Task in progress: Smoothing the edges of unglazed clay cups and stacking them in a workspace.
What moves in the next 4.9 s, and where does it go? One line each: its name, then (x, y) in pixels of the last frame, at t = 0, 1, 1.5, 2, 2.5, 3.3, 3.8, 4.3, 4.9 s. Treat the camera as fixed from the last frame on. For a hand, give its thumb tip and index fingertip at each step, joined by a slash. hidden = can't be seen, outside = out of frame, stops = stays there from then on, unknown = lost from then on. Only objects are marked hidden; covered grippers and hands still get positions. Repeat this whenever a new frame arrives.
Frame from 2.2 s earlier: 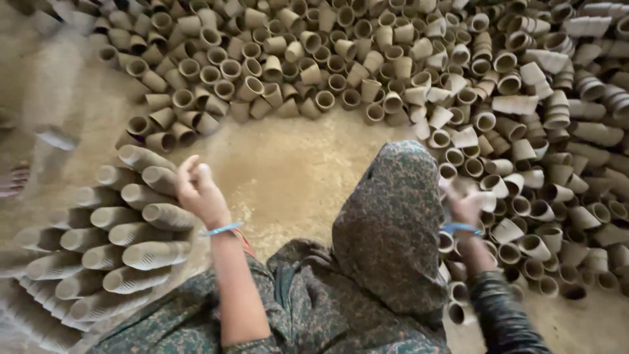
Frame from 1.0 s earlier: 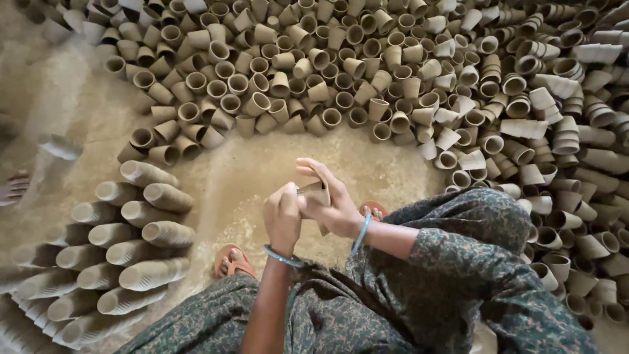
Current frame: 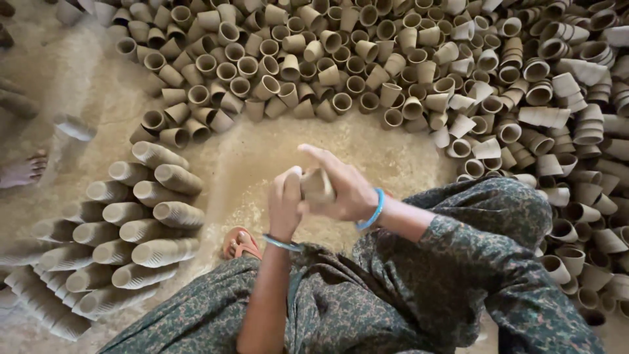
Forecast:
sandpaper piece: (325, 185) (308, 242) (330, 147) (321, 179) (311, 213) (341, 211) (544, 248) hidden hidden
ribbed clay cup: (313, 187) (294, 216) (313, 199) (285, 216) (246, 219) (175, 248) hidden hidden (259, 224)
left hand: (296, 174)/(303, 183) (320, 218)/(318, 192) (298, 173)/(311, 179) (315, 196)/(308, 184) (275, 179)/(279, 178) (200, 236)/(197, 232) (209, 216)/(202, 211) (206, 198)/(206, 197) (224, 174)/(225, 172)
right hand: (308, 201)/(303, 151) (298, 257)/(266, 214) (314, 149)/(322, 118) (282, 220)/(267, 177) (309, 159)/(281, 171) (328, 197)/(316, 174) (541, 229)/(544, 220) (429, 296)/(426, 278) (420, 254)/(426, 256)

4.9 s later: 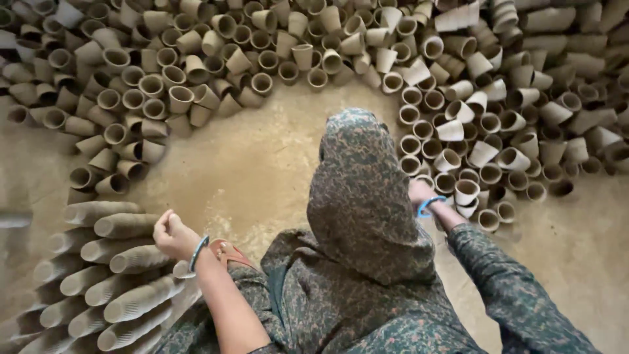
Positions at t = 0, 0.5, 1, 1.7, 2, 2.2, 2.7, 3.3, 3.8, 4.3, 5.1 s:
sandpaper piece: hidden (258, 139) (301, 87) (277, 178) (269, 207) (268, 212) (264, 228) (268, 223) (271, 218) (266, 200) (259, 176)
ribbed clay cup: hidden (224, 82) (208, 198) (264, 232) (252, 170) (264, 216) (243, 214) (218, 202) (248, 191) (231, 212) (143, 237)
left hand: (170, 215)/(170, 212) (169, 201)/(185, 175) (196, 200)/(215, 187) (256, 202)/(262, 190) (245, 196)/(256, 199) (231, 201)/(252, 196) (238, 200)/(243, 189) (241, 207)/(243, 205) (209, 212)/(220, 209) (223, 197)/(236, 188) (158, 227)/(148, 219)
right hand: (402, 193)/(409, 191) (254, 149)/(237, 112) (286, 82)/(265, 85) (261, 250)/(216, 216) (234, 178)/(233, 152) (248, 181)/(243, 172) (261, 236)/(216, 217) (215, 216)/(197, 175) (236, 195)/(231, 167) (241, 255)/(203, 225) (227, 177)/(232, 159)

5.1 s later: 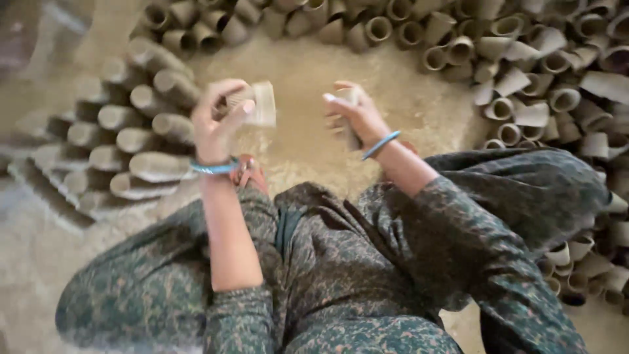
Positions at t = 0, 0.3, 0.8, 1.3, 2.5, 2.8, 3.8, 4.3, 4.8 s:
sandpaper piece: (351, 118) (340, 126) (335, 134) (581, 136) hidden hidden (595, 246) (345, 151) hidden
ribbed clay cup: (253, 104) (190, 139) (190, 158) (214, 139) stops
ribbed clay cup: hidden hidden hidden hidden hidden hidden outside (308, 115) (293, 104)
small clay cup: hidden hidden hidden hidden hidden hidden hidden (337, 122) (386, 114)
left hand: (248, 104)/(242, 91) (202, 138)/(197, 123) (203, 157)/(196, 148) (210, 151)/(199, 160) (222, 120)/(221, 125) (230, 122)/(230, 128) (262, 77)/(275, 82) (292, 95)/(305, 97) (271, 89)/(288, 95)
right hand: (327, 100)/(334, 87) (316, 110)/(323, 90) (310, 122)/(315, 96) (499, 121)/(508, 85) (427, 254)/(453, 261) (440, 248)/(446, 254) outside (325, 131)/(326, 96) (358, 134)/(361, 132)

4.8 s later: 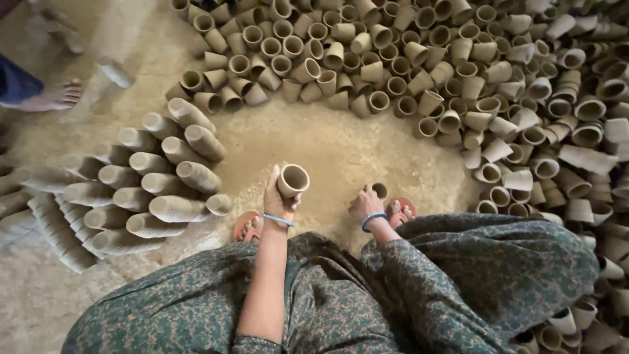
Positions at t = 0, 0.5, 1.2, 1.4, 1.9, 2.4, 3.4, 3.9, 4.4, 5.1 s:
sandpaper piece: hidden hidden (328, 168) (318, 174) (317, 174) (320, 174) (324, 173) (319, 178) (315, 163) (326, 191)
ribbed clay cup: (293, 181) (311, 189) (302, 176) (299, 197) (308, 180) (313, 173) (307, 178) (299, 182) (302, 183) (306, 180)
left hand: (274, 167)/(289, 173) (300, 168)/(310, 179) (289, 163)/(303, 168) (292, 164)/(305, 163) (312, 176)/(309, 174) (302, 148)/(305, 151) (298, 154)/(296, 163) (292, 156)/(295, 163) (300, 157)/(301, 166) (296, 157)/(302, 160)
right hand: (350, 207)/(354, 206) (312, 197)/(322, 148) (338, 158)/(323, 148) (296, 221)/(294, 166) (298, 197)/(302, 158) (304, 174)/(313, 133) (316, 158)/(305, 150) (311, 161)/(298, 155) (307, 171)/(303, 155) (316, 146)/(299, 161)

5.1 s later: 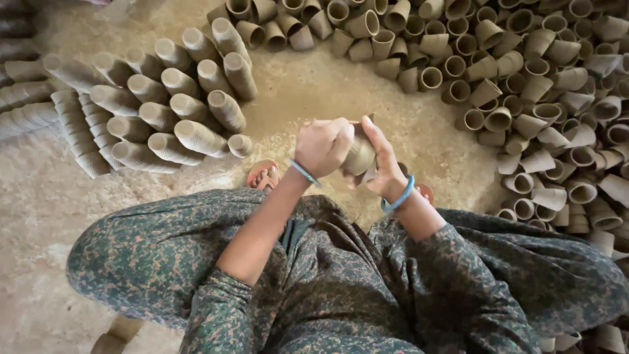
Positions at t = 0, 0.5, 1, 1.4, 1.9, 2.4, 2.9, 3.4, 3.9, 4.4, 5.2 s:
sandpaper piece: (366, 169) (367, 143) (364, 142) (364, 142) (365, 146) (367, 148) (367, 146) (364, 144) (367, 143) (375, 160) (410, 111)
ribbed clay cup: (357, 153) (286, 122) (230, 140) (235, 142) stops
ribbed clay cup: hidden hidden hidden hidden hidden (39, 11) (70, 24) (256, 51) (322, 85) (374, 101) (365, 95)
left hand: (345, 127)/(348, 131) (281, 102)/(280, 116) (240, 139)/(239, 137) (163, 33)/(131, 25) (102, 6)/outside outside/(55, 19) (59, 25)/(63, 2) (263, 71)/(218, 14) (351, 105)/(270, 43) (386, 128)/(353, 65) (387, 119)/(346, 76)
right hand: (369, 120)/(345, 131) (377, 110)/(353, 114) (373, 113)/(353, 111) (373, 114)/(352, 112) (371, 118)/(352, 115) (374, 122)/(356, 117) (373, 121)/(355, 115) (372, 119)/(355, 111) (373, 119)/(357, 111) (382, 126)/(362, 118) (434, 96)/(428, 67)

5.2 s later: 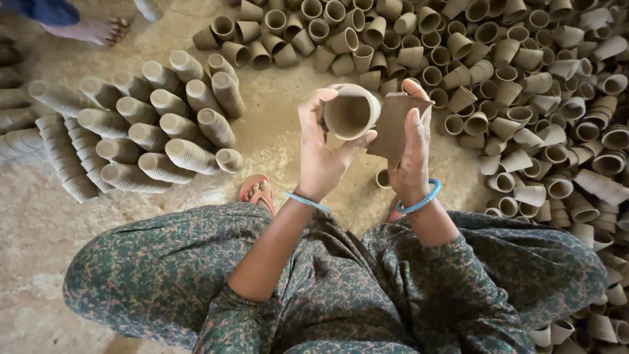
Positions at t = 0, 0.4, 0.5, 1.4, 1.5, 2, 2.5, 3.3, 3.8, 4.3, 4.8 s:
sandpaper piece: (395, 126) (393, 129) (393, 129) (402, 123) (399, 121) (356, 124) (355, 124) (363, 138) (367, 145) (377, 135) (391, 117)
ribbed clay cup: (351, 112) (350, 110) (346, 108) (333, 115) (322, 128) (341, 151) (358, 145) (373, 179) (324, 135) (323, 104) (327, 106)
left hand: (374, 135)/(332, 96) (366, 133)/(329, 86) (365, 132)/(327, 83) (300, 100)/(330, 102) (301, 101)/(322, 115) (334, 113)/(351, 126) (354, 140)/(356, 136) (364, 158)/(371, 157) (300, 106)/(324, 116) (302, 100)/(312, 71) (306, 98)/(323, 90)
right hand: (416, 112)/(409, 85) (417, 111)/(404, 86) (416, 111)/(403, 86) (421, 114)/(416, 80) (407, 122)/(418, 81) (318, 179)/(347, 120) (333, 146)/(353, 102) (361, 131)/(324, 151) (381, 108)/(339, 121) (398, 101)/(364, 101) (387, 120)/(396, 79)

